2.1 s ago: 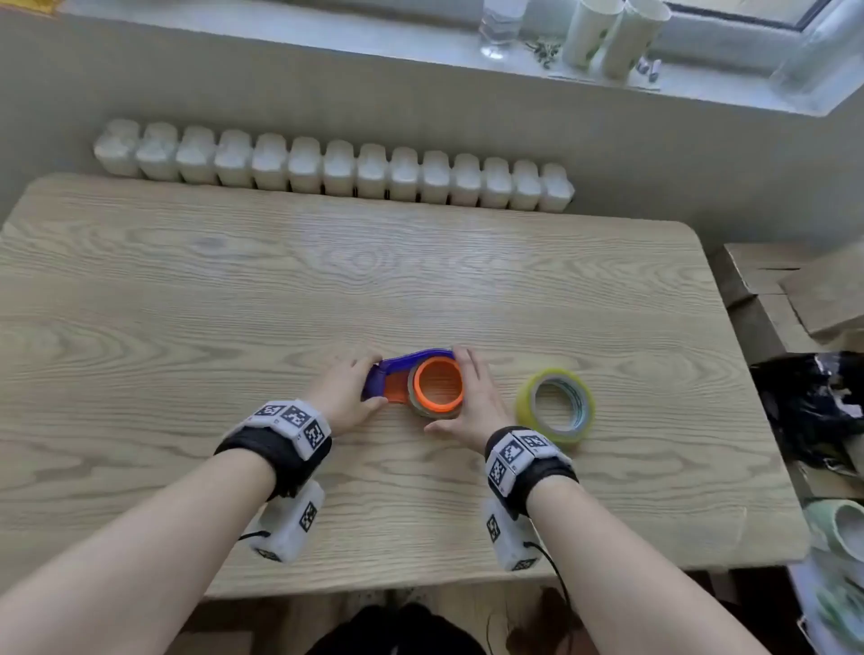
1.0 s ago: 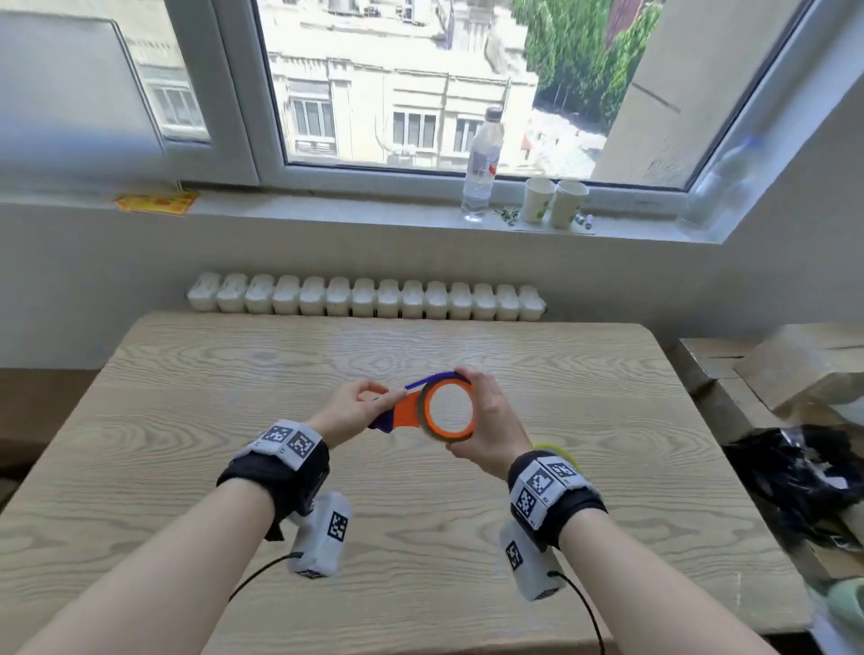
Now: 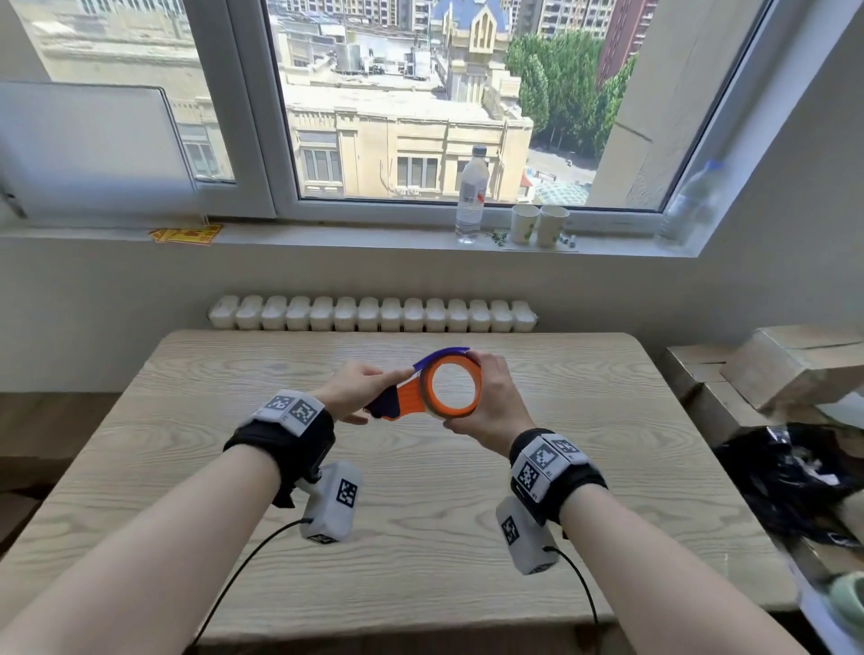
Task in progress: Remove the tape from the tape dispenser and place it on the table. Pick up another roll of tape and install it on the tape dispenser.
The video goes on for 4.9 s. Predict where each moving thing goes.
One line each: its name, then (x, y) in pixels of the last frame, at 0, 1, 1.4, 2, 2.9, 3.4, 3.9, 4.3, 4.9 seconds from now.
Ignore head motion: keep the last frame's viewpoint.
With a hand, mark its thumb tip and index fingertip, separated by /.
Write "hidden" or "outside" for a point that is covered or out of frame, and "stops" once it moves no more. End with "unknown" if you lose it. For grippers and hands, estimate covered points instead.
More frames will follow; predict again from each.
orange and purple tape dispenser: (423, 388) (405, 378) (385, 396) (385, 417) (441, 435) (461, 437) (463, 425) (477, 391) (464, 357)
thin, nearly empty tape roll: (451, 385) (467, 363) (461, 412) (444, 471) (445, 480) stops
full yellow tape roll: (530, 452) (530, 452) (530, 452) (530, 452) (537, 456) (539, 458) (554, 422) (528, 358) (494, 345)
left hand: (412, 366)/(403, 391) (389, 367)/(387, 394) (364, 382)/(359, 406) (364, 400)/(360, 422) (422, 415)/(423, 434) (443, 418)/(445, 431) (447, 408)/(446, 425) (463, 375)/(458, 394) (447, 336)/(444, 363)
right hand: (446, 423)/(466, 353) (448, 394)/(488, 345) (443, 435)/(479, 401) (427, 496)/(460, 453) (498, 491)/(533, 438) (528, 498)/(545, 436) (542, 453)/(567, 409) (513, 389)/(539, 338) (484, 384)/(496, 318)

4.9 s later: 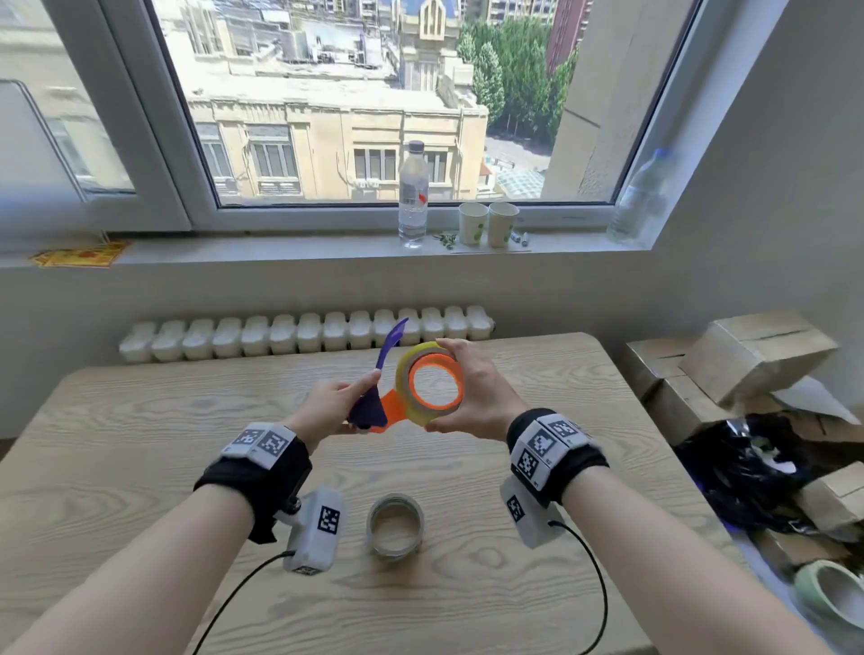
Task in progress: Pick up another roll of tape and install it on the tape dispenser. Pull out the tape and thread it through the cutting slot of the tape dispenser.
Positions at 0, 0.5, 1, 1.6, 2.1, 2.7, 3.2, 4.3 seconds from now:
orange and purple tape dispenser: (401, 394) (395, 386) (397, 409) (398, 420) (417, 361) (418, 353) (416, 352) (400, 360)
full yellow tape roll: (431, 384) (426, 377) (427, 408) (430, 436) (425, 401) (421, 397) (410, 395) (394, 394)
left hand: (380, 371)/(380, 402) (374, 370)/(386, 363) (374, 388)/(389, 389) (367, 378)/(377, 406) (378, 424)/(404, 417) (409, 374)/(422, 380) (399, 355)/(422, 368) (396, 373)/(400, 373)
right hand: (425, 426)/(436, 344) (422, 422)/(452, 339) (429, 396)/(448, 343) (439, 402)/(436, 388) (445, 392)/(447, 389) (432, 389)/(429, 393) (413, 378)/(413, 383) (401, 391)/(393, 388)

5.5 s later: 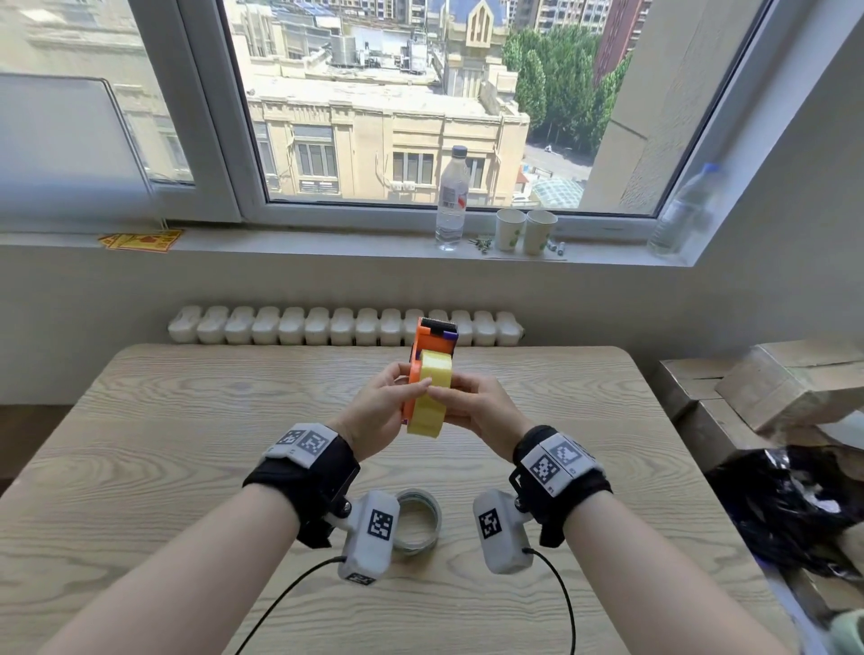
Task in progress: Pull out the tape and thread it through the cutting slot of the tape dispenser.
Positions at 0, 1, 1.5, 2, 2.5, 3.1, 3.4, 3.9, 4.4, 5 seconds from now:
orange and purple tape dispenser: (431, 365) (451, 381) (446, 385) (442, 388) (440, 381) (432, 376) (431, 374) (431, 365) (434, 368) (444, 368)
left hand: (429, 381)/(432, 375) (451, 385)/(451, 378) (450, 391)/(453, 375) (447, 409)/(448, 378) (445, 391)/(447, 373) (442, 390)/(438, 373) (445, 396)/(442, 380) (444, 400)/(440, 379) (445, 398)/(443, 380) (453, 398)/(451, 381)
right hand: (430, 389)/(421, 384) (449, 404)/(443, 397) (457, 373)/(440, 392) (452, 381)/(439, 391) (447, 386)/(458, 371) (448, 385)/(452, 345) (446, 388)/(434, 361) (441, 383)/(436, 368) (447, 383)/(436, 365) (457, 380)/(462, 377)

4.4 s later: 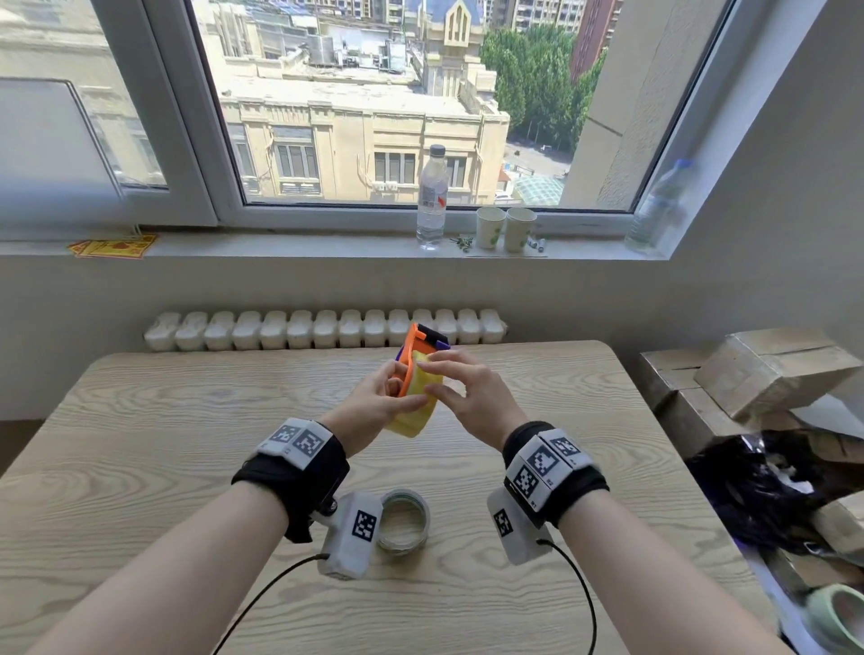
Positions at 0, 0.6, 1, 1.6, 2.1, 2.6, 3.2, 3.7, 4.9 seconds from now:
orange and purple tape dispenser: (416, 367) (427, 367) (426, 370) (425, 405) (427, 392) (428, 392) (432, 389) (435, 380) (438, 393)
full yellow tape roll: (414, 396) (422, 397) (417, 398) (408, 411) (412, 405) (413, 404) (413, 406) (409, 399) (401, 413)
left hand: (429, 397)/(425, 379) (436, 397)/(434, 380) (432, 392)/(429, 383) (420, 405)/(415, 396) (426, 383)/(419, 387) (426, 390)/(430, 384) (415, 387)/(425, 384) (424, 369)/(417, 376) (426, 383)/(418, 390)
right hand: (430, 382)/(419, 364) (440, 379)/(444, 375) (438, 368)/(440, 367) (439, 389)/(434, 371) (445, 371)/(442, 374) (459, 362)/(457, 365) (452, 360)/(459, 362) (472, 348)/(481, 354) (481, 362)/(487, 370)

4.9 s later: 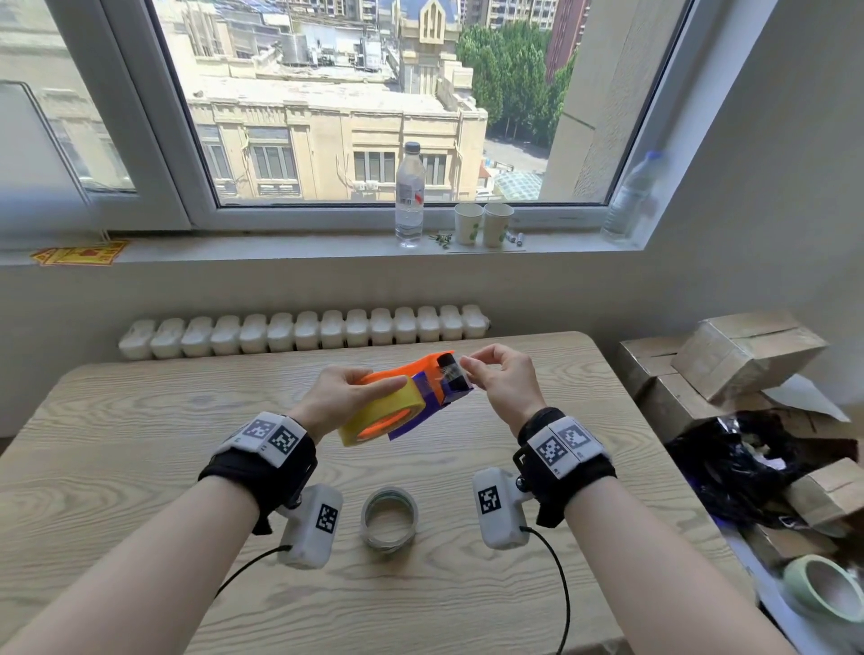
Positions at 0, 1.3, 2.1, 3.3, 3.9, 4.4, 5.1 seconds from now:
orange and purple tape dispenser: (419, 389) (431, 393) (427, 394) (437, 356) (448, 367) (446, 399) (445, 448)
full yellow tape roll: (382, 411) (395, 415) (391, 413) (411, 385) (431, 393) (436, 423) (442, 471)
left hand: (406, 379)/(399, 386) (414, 386)/(405, 390) (408, 383)/(400, 393) (412, 333)/(418, 365) (425, 383)/(407, 358) (423, 410)/(411, 404) (426, 463)/(419, 457)
right hand: (461, 356)/(466, 364) (477, 356)/(482, 365) (480, 348)/(459, 364) (427, 385)/(437, 369) (453, 390)/(456, 379) (453, 414)/(460, 406) (453, 458)/(462, 452)

